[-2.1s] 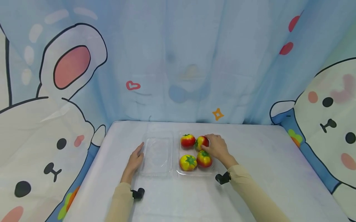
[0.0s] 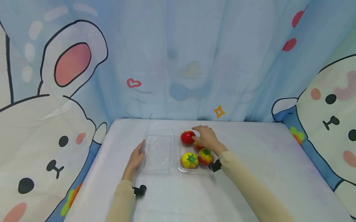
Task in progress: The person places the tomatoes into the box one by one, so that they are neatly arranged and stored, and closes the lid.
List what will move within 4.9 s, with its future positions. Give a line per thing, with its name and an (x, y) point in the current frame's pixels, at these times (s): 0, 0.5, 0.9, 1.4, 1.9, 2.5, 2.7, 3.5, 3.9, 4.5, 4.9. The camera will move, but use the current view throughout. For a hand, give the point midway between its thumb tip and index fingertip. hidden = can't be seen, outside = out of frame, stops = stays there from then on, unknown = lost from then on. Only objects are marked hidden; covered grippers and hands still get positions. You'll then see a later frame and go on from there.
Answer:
red and yellow tomato: (199, 146) hidden hidden hidden (202, 139) stops
right hand: (202, 133) (199, 137) (199, 138) (199, 139) (206, 139) (217, 154) (216, 156) (212, 154) (212, 139) (214, 137) (217, 139)

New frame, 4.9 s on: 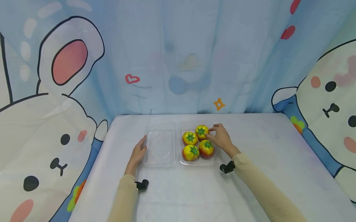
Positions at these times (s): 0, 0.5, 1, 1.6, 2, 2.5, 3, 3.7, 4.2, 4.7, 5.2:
clear plastic hinged box lid: (161, 147) (161, 147) (161, 147) (159, 144) (162, 142) (164, 139) (168, 136) (175, 134) (184, 133) (193, 134) (201, 137)
right hand: (217, 132) (215, 131) (221, 130) (226, 136) (230, 137) (229, 140) (229, 142) (228, 143) (229, 143) (231, 143) (236, 144)

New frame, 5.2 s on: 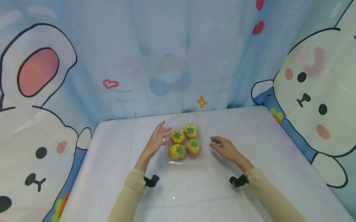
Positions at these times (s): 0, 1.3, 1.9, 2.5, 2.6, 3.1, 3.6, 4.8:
left hand: (175, 122) (186, 127) (186, 127) (187, 127) (187, 127) (187, 127) (187, 128) (191, 129)
right hand: (219, 140) (217, 150) (217, 149) (214, 150) (214, 150) (213, 150) (216, 139) (206, 122)

